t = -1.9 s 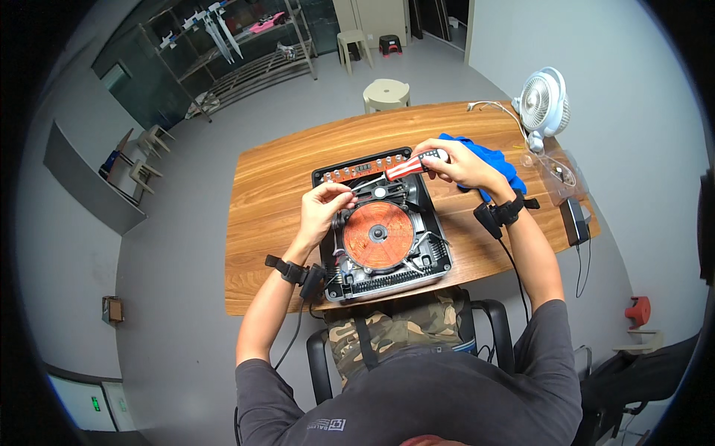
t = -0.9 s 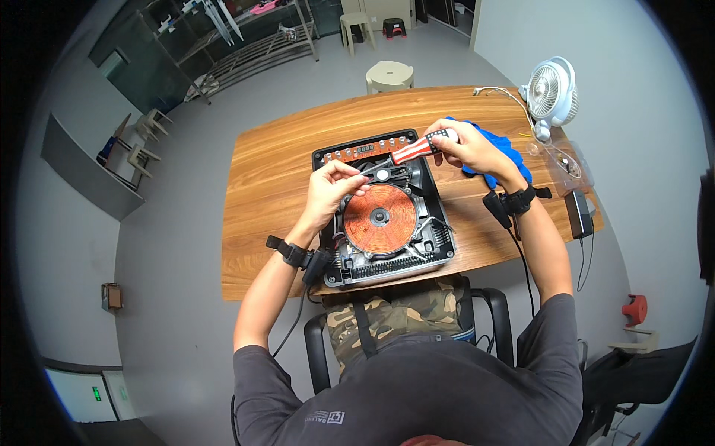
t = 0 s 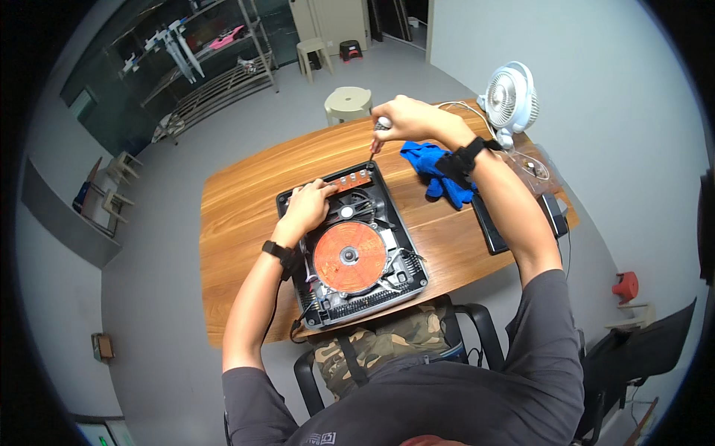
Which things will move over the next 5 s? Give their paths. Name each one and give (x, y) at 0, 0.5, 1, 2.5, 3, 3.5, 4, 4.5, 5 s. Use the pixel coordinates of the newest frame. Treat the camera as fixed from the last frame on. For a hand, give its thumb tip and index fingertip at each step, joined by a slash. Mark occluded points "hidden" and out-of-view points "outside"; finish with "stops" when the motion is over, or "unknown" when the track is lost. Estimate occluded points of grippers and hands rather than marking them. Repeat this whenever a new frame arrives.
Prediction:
red and white handled screwdriver: (379, 135) (369, 144) (364, 146) stops
right hand: (377, 135)/(383, 127) (369, 139)/(369, 130) (361, 141)/(364, 131) (348, 126)/(356, 126) (346, 132)/(348, 126) (342, 135)/(352, 127) (352, 131)/(353, 127) (346, 135)/(352, 125) (342, 130)/(360, 137)

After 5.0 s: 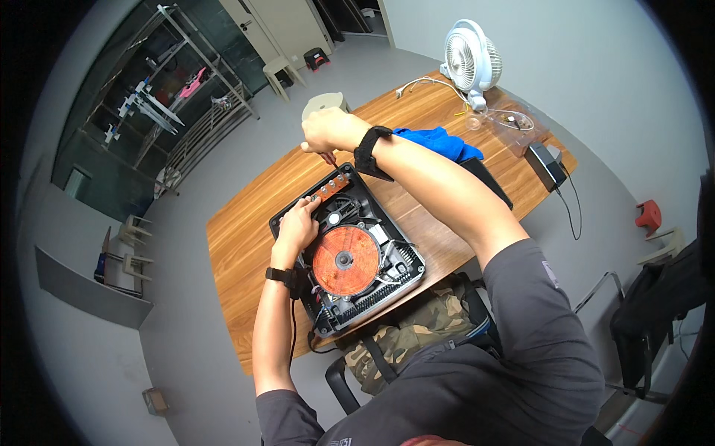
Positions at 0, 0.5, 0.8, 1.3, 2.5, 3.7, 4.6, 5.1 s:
red and white handled screwdriver: (328, 157) (330, 157) (331, 156) (331, 155) (355, 169) (420, 189) (430, 188) (430, 188)
left hand: (311, 222)/(317, 199) (310, 222)/(318, 200) (312, 222)/(319, 199) (312, 221)/(319, 199) (352, 191)/(350, 174) (308, 239)/(309, 239) (304, 273)/(300, 284) (301, 272)/(299, 287)
right hand: (305, 145)/(325, 145) (316, 150)/(319, 150) (312, 144)/(323, 142) (316, 148)/(334, 157) (359, 171)/(370, 161) (415, 204)/(427, 200) (386, 209)/(404, 205) (386, 208)/(400, 208)

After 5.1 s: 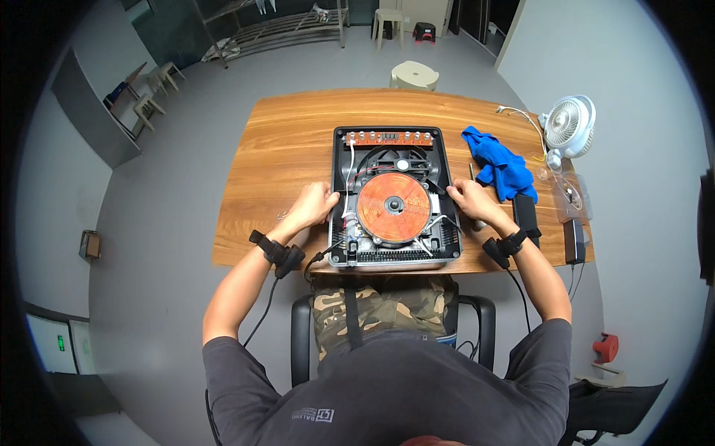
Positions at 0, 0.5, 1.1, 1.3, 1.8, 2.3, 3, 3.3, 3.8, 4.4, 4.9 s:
black induction cooker base with copper coil: (393, 198) (386, 196) (379, 197) (376, 197) (373, 198) (436, 186) (491, 185) (484, 179) (467, 171) (403, 171) (374, 185)
left hand: (339, 193)/(327, 205) (325, 190)/(314, 197) (318, 205)/(306, 206) (317, 205)/(307, 206) (316, 207)/(302, 210) (376, 197)/(363, 199) (437, 208)/(430, 210) (440, 209)/(425, 208) (431, 209)/(417, 205) (368, 122)/(384, 137) (323, 168)/(322, 178)
right hand: (447, 188)/(455, 196) (439, 186)/(451, 195) (427, 190)/(440, 199) (425, 189)/(437, 197) (423, 189)/(432, 195) (491, 168)/(501, 178) (540, 160)/(550, 169) (527, 146)/(538, 154) (490, 129)/(508, 140) (372, 125)/(395, 128) (430, 183)/(440, 188)

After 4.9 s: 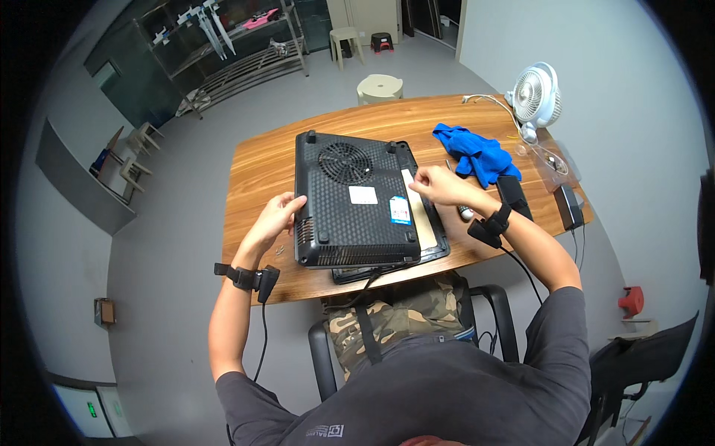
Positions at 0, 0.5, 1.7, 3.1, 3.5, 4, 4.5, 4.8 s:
black induction cooker base with copper coil: (355, 201) (356, 212) (361, 211) (371, 209) (371, 209) (369, 211) (369, 208) (371, 200)
black power cord: (363, 291) (363, 291) (377, 290) (411, 302) (412, 302) (409, 297) (383, 293) (383, 293)
left hand: (304, 196)/(307, 206) (317, 216)/(312, 219) (317, 206)/(321, 220) (328, 210)/(326, 213) (333, 216)/(327, 214) (336, 219)/(323, 220) (333, 222)/(319, 215) (333, 219)/(319, 208)
right hand: (409, 187)/(421, 190) (411, 227)/(423, 236) (387, 291)/(384, 276) (427, 280)/(426, 275) (427, 280)/(426, 275) (428, 281)/(422, 273) (426, 209)/(429, 199) (422, 203)/(424, 200)

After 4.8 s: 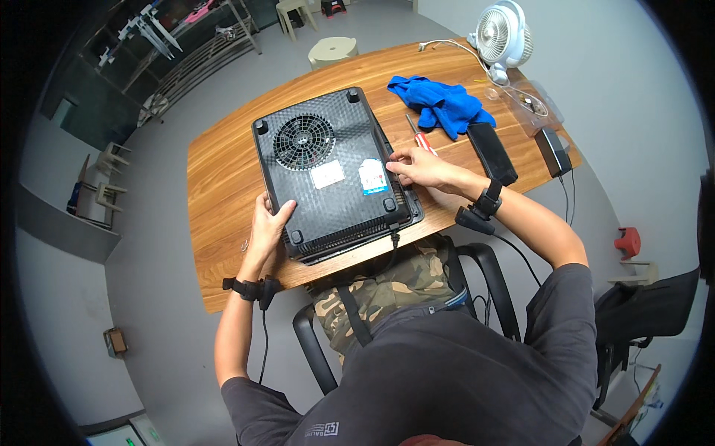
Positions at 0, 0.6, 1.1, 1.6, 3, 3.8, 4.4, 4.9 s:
black power cord: (391, 260) (391, 260) (391, 260) (391, 260) (375, 269) (400, 272) stops
left hand: (293, 203)/(277, 193) (298, 198)/(286, 192) (299, 194)/(288, 192) (300, 199)/(287, 202) (302, 185)/(280, 193) (304, 192)/(292, 201) (307, 196)/(288, 192) (304, 204)/(286, 194)
right hand: (386, 167)/(390, 162) (390, 171)/(392, 164) (386, 173)/(394, 164) (384, 180)/(393, 162) (391, 261)/(382, 245) (408, 253)/(405, 238) stops

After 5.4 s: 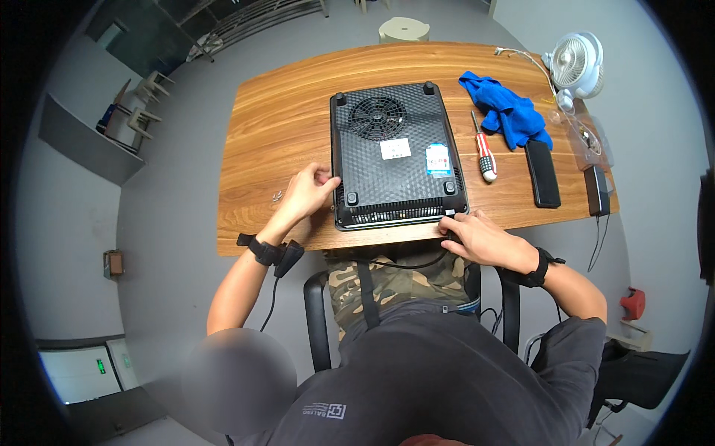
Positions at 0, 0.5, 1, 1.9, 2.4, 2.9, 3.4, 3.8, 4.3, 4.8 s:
left hand: (335, 180)/(326, 174) (328, 206)/(325, 210) (330, 207)/(328, 210) (332, 206)/(331, 207) (330, 204)/(330, 214) (345, 194)/(334, 213) (346, 195)/(333, 208) (348, 162)/(331, 127) (373, 171)/(346, 117) (366, 173)/(341, 119)
right hand: (446, 245)/(447, 232) (456, 237)/(454, 227) (459, 188)/(460, 174) (461, 189)/(464, 176) (459, 189)/(466, 176) (459, 191)/(466, 177) (462, 192)/(469, 175) (442, 131)/(449, 110) (423, 137)/(445, 103) (415, 137)/(438, 101)

